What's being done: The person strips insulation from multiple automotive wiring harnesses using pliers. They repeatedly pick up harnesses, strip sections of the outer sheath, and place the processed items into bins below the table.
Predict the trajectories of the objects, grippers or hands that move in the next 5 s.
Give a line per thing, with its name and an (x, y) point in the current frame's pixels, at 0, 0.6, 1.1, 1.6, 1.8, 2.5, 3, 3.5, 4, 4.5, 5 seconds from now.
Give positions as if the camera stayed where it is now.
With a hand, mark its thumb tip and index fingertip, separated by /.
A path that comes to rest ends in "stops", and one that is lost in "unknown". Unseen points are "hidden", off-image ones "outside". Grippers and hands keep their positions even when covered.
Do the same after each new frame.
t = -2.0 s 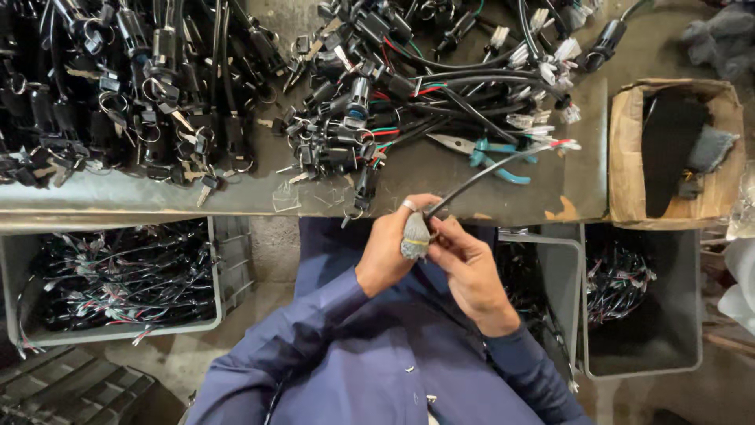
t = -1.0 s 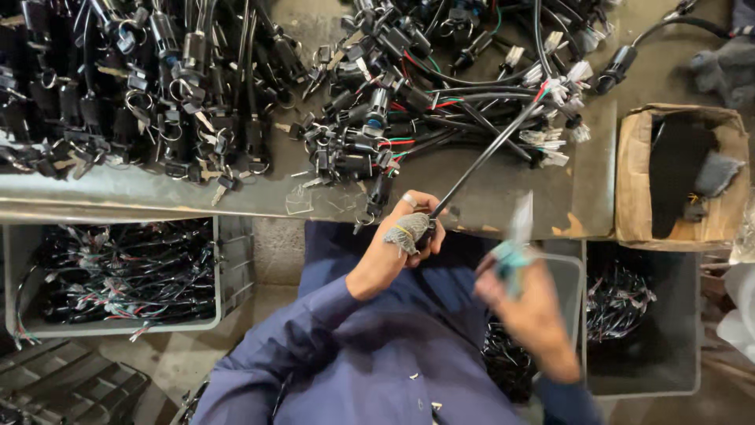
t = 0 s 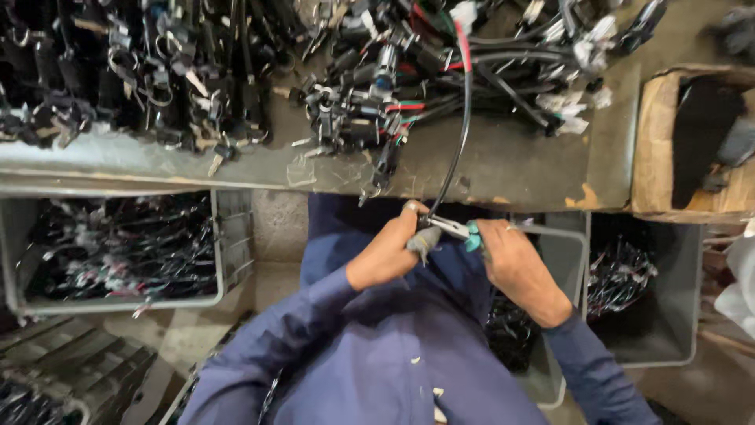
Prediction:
teal-handled pliers: (470, 234) (456, 236) (450, 249) (448, 252) (461, 254) (501, 159) stops
black ignition switch harness: (461, 144) (465, 145) (469, 154) (476, 159) (490, 190) hidden hidden hidden hidden hidden hidden
black ignition switch harness: hidden hidden hidden hidden hidden hidden (549, 247) (541, 239) (551, 216) (549, 246) (561, 240)
left hand: (434, 238)/(430, 220) (430, 236)/(424, 224) (406, 242)/(408, 211) (432, 247)/(429, 216) (442, 281)/(454, 243) (410, 96)/(445, 54) (465, 255)/(472, 239) (469, 272)/(479, 252) (461, 258)/(463, 252) (452, 254)/(461, 218) (459, 242)/(461, 214)
right hand: (486, 253)/(475, 223) (470, 257)/(453, 224) (456, 260)/(454, 245) (450, 261)/(445, 241) (442, 257)/(437, 238) (515, 189)/(516, 170) (737, 188)/(706, 169) (731, 204)/(660, 222) (495, 239)/(480, 228) (475, 241)/(482, 231) (480, 233)/(477, 223)

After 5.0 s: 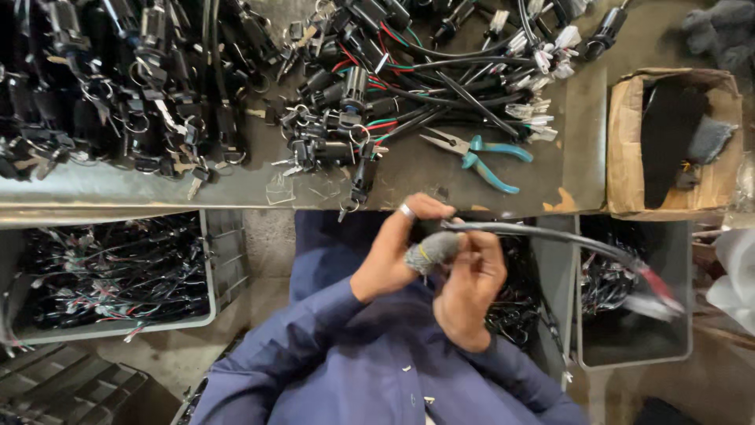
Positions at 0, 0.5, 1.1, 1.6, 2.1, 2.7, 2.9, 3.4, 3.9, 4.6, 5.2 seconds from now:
teal-handled pliers: (472, 152) (472, 152) (472, 152) (512, 220) (455, 252) (450, 236) (447, 240) (444, 245) (434, 256) (434, 241) (448, 146)
black ignition switch harness: (537, 233) (486, 179) (521, 201) (475, 128) (539, 185) (484, 154) (471, 146) (462, 162) (458, 178) (413, 122) hidden
left hand: (439, 240)/(439, 213) (425, 240)/(430, 202) (438, 237)/(452, 216) (405, 219)/(409, 208) (424, 263)/(429, 220) (414, 244)/(413, 224) (417, 244)/(414, 233) (398, 249)/(395, 218) (390, 246)/(390, 215) (353, 246)/(345, 201) (369, 18)/outside
right hand: (459, 230)/(455, 220) (429, 263)/(426, 225) (453, 253)/(439, 232) (464, 241)/(478, 225) (449, 249)/(446, 231) (465, 252)/(454, 225) (469, 256)/(449, 226) (451, 257)/(446, 241) (433, 273)/(434, 251) (434, 241)/(434, 223) (465, 184)/(466, 163)

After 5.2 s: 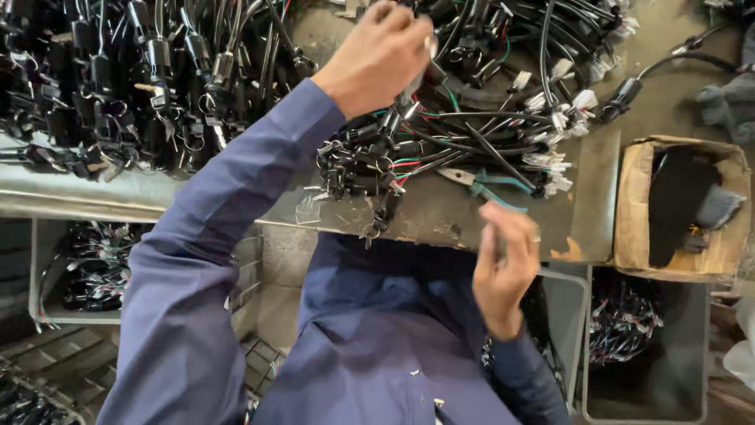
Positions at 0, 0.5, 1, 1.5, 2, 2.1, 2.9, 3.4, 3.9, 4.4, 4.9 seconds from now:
teal-handled pliers: (481, 184) (481, 184) (481, 184) (481, 184) (481, 184) (481, 184) (481, 184) (481, 184) (481, 184) (481, 184) (481, 285)
black ignition switch harness: hidden (506, 242) (542, 260) (533, 221) (515, 276) (510, 280) (514, 231) (476, 225) (511, 238) (475, 198) (474, 191)
left hand: (413, 72)/(434, 44) (442, 283)/(455, 262) (451, 295)/(461, 278) (443, 267)/(440, 223) (429, 265)/(446, 255) (428, 265)/(449, 267) (431, 247)/(429, 231) (426, 261)/(430, 236) (451, 278)/(457, 253) (418, 251)/(428, 241) (421, 239)/(426, 237)
right hand: (481, 220)/(483, 202) (651, 202)/(614, 188) (725, 203)/(669, 226) (471, 259)/(469, 250) (460, 276)/(457, 264) (457, 280)/(457, 267) (453, 272)/(443, 247) (433, 294)/(429, 256) (463, 291)/(460, 274) (450, 244)/(460, 220) (464, 302)/(476, 278)

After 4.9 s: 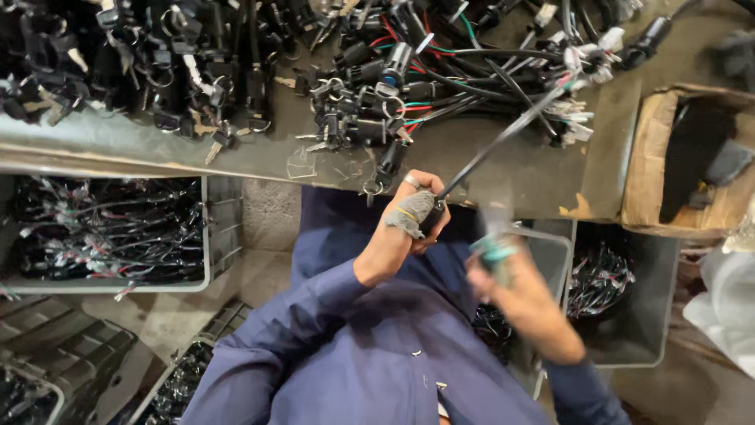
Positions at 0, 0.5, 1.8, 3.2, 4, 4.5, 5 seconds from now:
teal-handled pliers: (495, 248) (479, 240) (450, 233) (445, 243) (502, 133) (522, 140) (522, 140)
black ignition switch harness: (495, 143) (512, 241) (472, 142) (470, 182) hidden hidden hidden
black ignition switch harness: hidden hidden hidden hidden hidden (567, 207) (580, 250)
left hand: (431, 196)/(437, 194) (455, 260)/(465, 229) (399, 234)/(402, 203) (408, 238)/(411, 197) outside (441, 214)/(445, 225) (477, 273)/(501, 253)
right hand: (472, 263)/(486, 238) (477, 237)/(477, 217) (454, 249)/(455, 235) (450, 261)/(449, 237) (503, 175)/(509, 139) outside (745, 218)/(675, 239)

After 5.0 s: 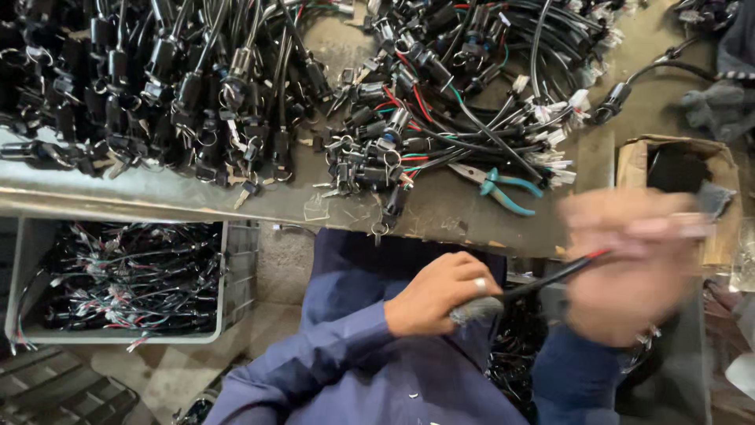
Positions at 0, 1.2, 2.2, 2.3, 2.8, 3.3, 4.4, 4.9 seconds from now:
teal-handled pliers: (491, 182) (491, 182) (491, 182) (491, 182) (491, 182) (473, 297) (459, 277) (455, 280)
black ignition switch harness: (554, 277) (515, 284) (531, 247) (548, 275) (486, 172) (536, 231) (476, 213) (476, 214)
left hand: (474, 309)/(493, 289) (450, 309)/(464, 279) (460, 300)/(467, 269) (454, 290)/(470, 275) (437, 259)/(437, 252) (440, 256)/(451, 246) (430, 276)/(424, 262) (414, 280)/(413, 254)
right hand: (664, 236)/(622, 259) (461, 295)/(466, 289) (458, 301)/(456, 284) (462, 312)/(457, 291) (491, 227)/(508, 205) (464, 328)/(464, 288) (475, 302)/(463, 273) (459, 298)/(454, 280)

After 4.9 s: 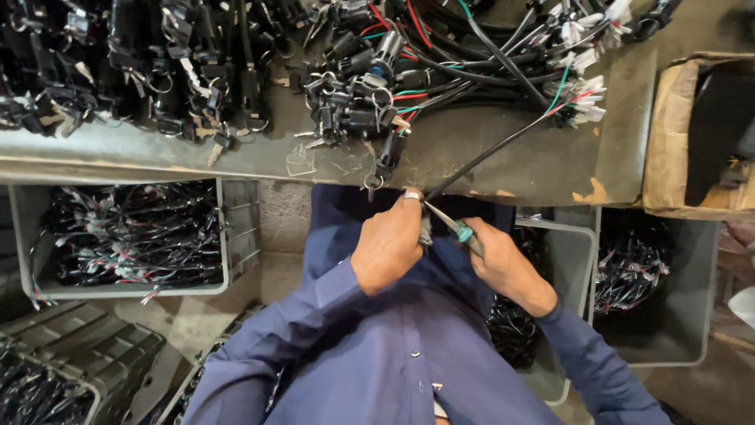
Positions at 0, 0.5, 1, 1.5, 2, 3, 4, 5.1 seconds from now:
teal-handled pliers: (461, 230) (453, 242) (446, 243) (463, 247) (459, 236) hidden (530, 119) (530, 119)
black ignition switch harness: (490, 151) (486, 156) (483, 158) (526, 198) (476, 145) hidden hidden hidden
black ignition switch harness: hidden hidden hidden hidden hidden (555, 88) (585, 222) (556, 212)
left hand: (416, 229)/(415, 199) (404, 229)/(411, 194) (402, 231)/(407, 193) (456, 274)/(468, 239) (407, 225)/(403, 183) (474, 120)/(507, 95) (470, 269)/(482, 244) (474, 236)/(480, 203)
right hand: (467, 245)/(461, 226) (456, 263)/(454, 236) (442, 263)/(444, 235) (434, 252)/(433, 230) (453, 250)/(460, 230) (638, 60)/(600, 47) outside (488, 228)/(512, 200)

